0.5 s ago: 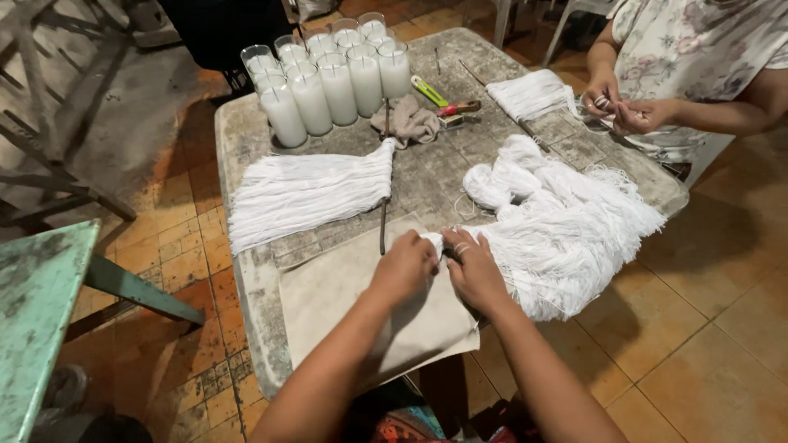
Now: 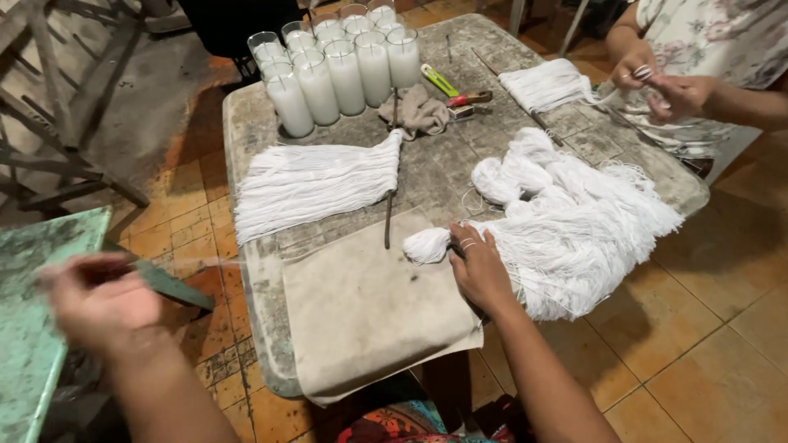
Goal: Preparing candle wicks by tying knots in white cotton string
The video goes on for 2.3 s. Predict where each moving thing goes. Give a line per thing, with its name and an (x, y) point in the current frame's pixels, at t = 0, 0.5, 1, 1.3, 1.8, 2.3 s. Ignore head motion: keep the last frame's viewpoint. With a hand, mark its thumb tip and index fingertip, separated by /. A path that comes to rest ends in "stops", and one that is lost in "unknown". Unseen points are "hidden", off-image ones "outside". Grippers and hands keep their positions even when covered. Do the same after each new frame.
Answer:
white cotton wick string: (222, 262) (421, 310) (414, 297) (436, 299) (428, 300) (425, 302)
left hand: (65, 265)/(98, 258) (404, 280)/(402, 280) (301, 265)/(307, 269) (268, 276)/(264, 273) (330, 305)/(324, 305) (338, 326)/(332, 327)
right hand: (452, 254)/(450, 224) (426, 314)/(423, 293) (502, 278)/(500, 281) (549, 274)/(543, 274) (537, 279)/(531, 276) (537, 283)/(534, 282)

